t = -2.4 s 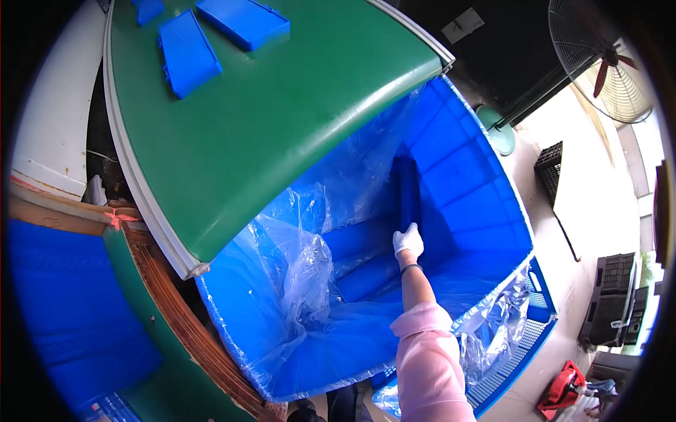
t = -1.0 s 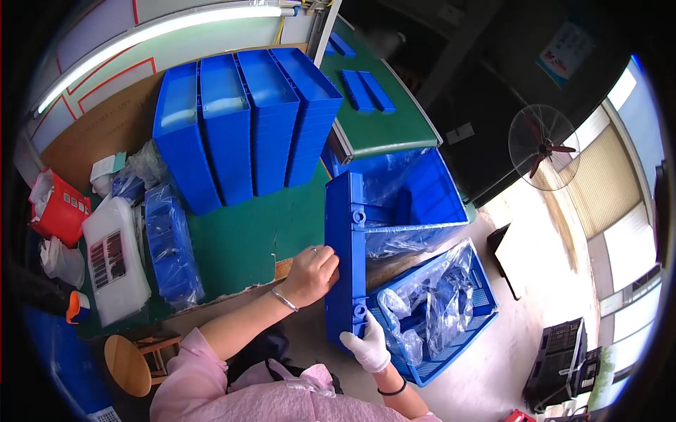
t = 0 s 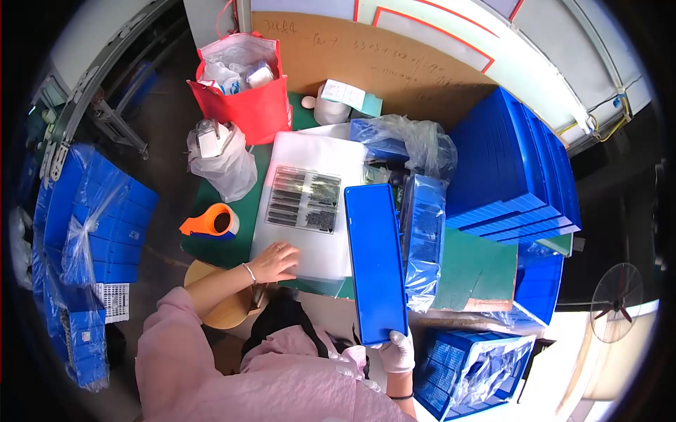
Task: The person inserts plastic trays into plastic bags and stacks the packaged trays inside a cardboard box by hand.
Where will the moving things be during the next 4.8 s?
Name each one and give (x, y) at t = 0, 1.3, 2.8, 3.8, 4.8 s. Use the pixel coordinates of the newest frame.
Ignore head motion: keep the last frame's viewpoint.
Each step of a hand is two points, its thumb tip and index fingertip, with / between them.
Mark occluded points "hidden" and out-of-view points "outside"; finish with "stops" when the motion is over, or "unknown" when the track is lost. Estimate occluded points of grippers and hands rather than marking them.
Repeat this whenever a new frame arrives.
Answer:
long blue plastic tray: (376, 264) (331, 287) (287, 333) (433, 239) (417, 227)
clear printed plastic bag: (305, 206) (318, 225) (311, 286) (427, 242) (429, 216)
stack of bagged blue trays: (424, 243) (424, 243) (424, 243) (424, 243) (420, 230)
left hand: (294, 273)/(295, 263) (293, 271)/(281, 259) (220, 265)/(232, 266) (455, 186)/(435, 154) (433, 250)/(402, 234)
right hand: (395, 333)/(388, 316) (352, 336)/(345, 323) (378, 334)/(370, 326) (443, 286)/(434, 285) (414, 229)/(403, 238)

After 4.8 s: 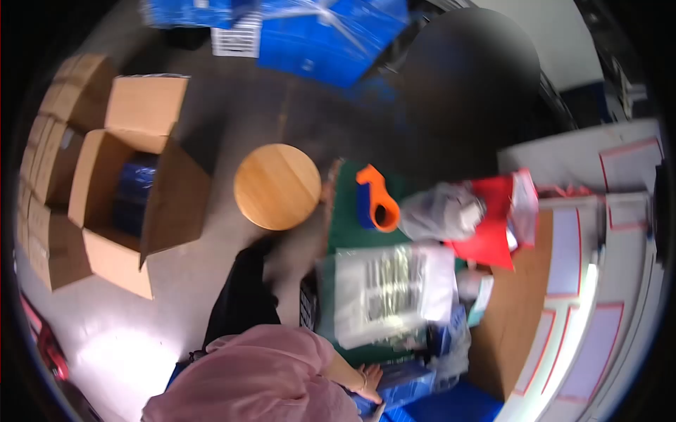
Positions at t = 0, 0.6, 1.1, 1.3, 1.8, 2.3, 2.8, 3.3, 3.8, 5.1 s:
long blue plastic tray: (393, 384) (382, 398) hidden hidden hidden hidden hidden hidden hidden hidden
clear printed plastic bag: (393, 384) (382, 398) hidden hidden hidden hidden hidden hidden hidden hidden
stack of bagged blue trays: (393, 387) (379, 397) (375, 420) (284, 403) (76, 273) (132, 176) (156, 178) (157, 174) stops
left hand: (380, 402)/(379, 371) (367, 420)/(384, 389) outside/(366, 396) (252, 401)/(273, 402) (56, 244)/(83, 247) (125, 196)/(128, 190) (154, 186)/(158, 187) (145, 183)/(147, 183) (144, 184)/(147, 176) (150, 182)/(153, 174)
right hand: (393, 383)/(379, 375) (371, 417)/(368, 405) outside/(355, 406) (265, 418)/(258, 384) (75, 298)/(78, 280) (126, 168)/(127, 165) (145, 151)/(150, 161) (153, 156)/(155, 176) (178, 185)/(186, 186) (182, 172)/(191, 172)

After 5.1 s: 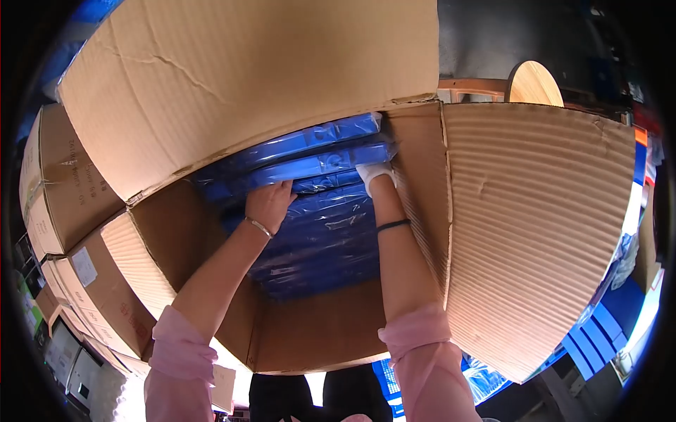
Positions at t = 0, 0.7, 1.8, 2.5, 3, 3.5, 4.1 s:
left hand: (294, 196)/(288, 177) (288, 198)/(287, 179) (268, 197)/(265, 186) (274, 199)/(264, 184) (268, 206)/(266, 178) (297, 201)/(271, 161) (301, 188)/(277, 150)
right hand: (350, 142)/(359, 132) (329, 188)/(332, 180) (327, 188)/(321, 181) (323, 167)/(319, 159) (342, 179)/(329, 165) (314, 184)/(334, 141) (425, 182)/(395, 162)

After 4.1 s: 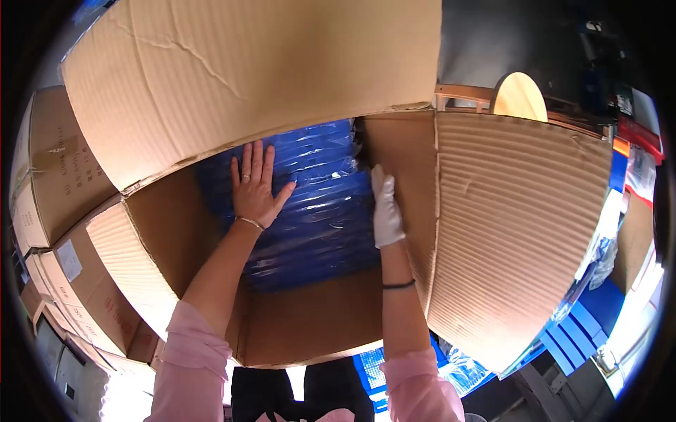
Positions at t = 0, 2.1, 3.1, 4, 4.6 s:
stack of bagged blue trays: (285, 156) (272, 162) stops
right hand: (409, 181)/(381, 161) (385, 210)/(366, 207) (362, 140)/(348, 132) (350, 228)/(364, 227) (422, 376)/(415, 359)

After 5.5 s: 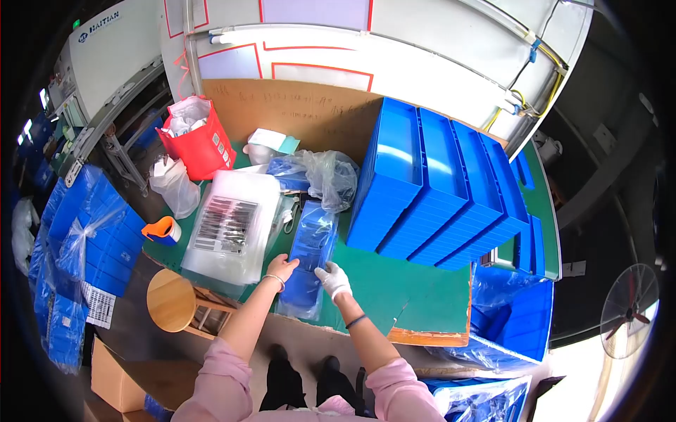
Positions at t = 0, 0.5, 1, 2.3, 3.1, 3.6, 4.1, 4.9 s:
bagged blue tray pack: (309, 256) (289, 262) (155, 401) (155, 384) (167, 381) (187, 382) hidden hidden
left hand: (296, 260)/(287, 257) (296, 305)/(298, 283) outside/(191, 404) (170, 377)/(162, 369) (178, 374)/(178, 369) (196, 372)/(194, 361) (166, 398)/(162, 391) (278, 283)/(271, 265)
right hand: (316, 269)/(329, 262) (304, 296)/(303, 279) (211, 414)/(196, 401) (182, 395)/(181, 383) (183, 387)/(196, 386) (192, 380)/(201, 374) (152, 413)/(150, 401) (324, 282)/(337, 276)

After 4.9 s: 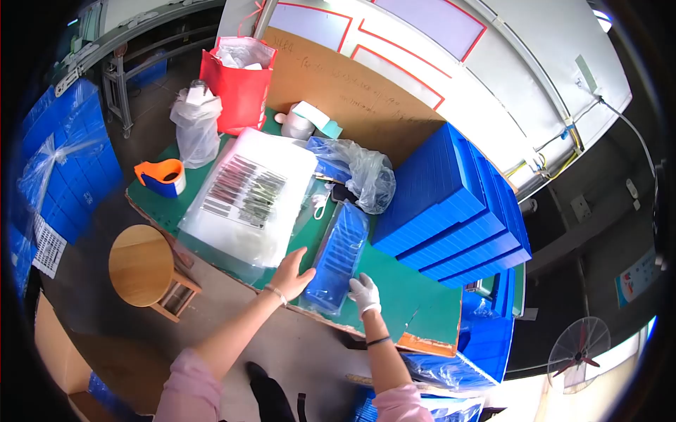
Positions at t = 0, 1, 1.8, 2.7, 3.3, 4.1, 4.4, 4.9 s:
bagged blue tray pack: (337, 258) outside (103, 406) (133, 366) (134, 368) (134, 370) (134, 370) hidden
left hand: (314, 272)/(304, 250) outside outside/(112, 419) (123, 354)/(120, 347) (122, 354)/(118, 346) (124, 404)/(111, 392) outside unknown
right hand: (351, 278)/(358, 274) outside outside/(116, 420) (133, 378)/(135, 364) (140, 393)/(146, 374) (137, 411)/(134, 389) outside (358, 421)/(359, 406)

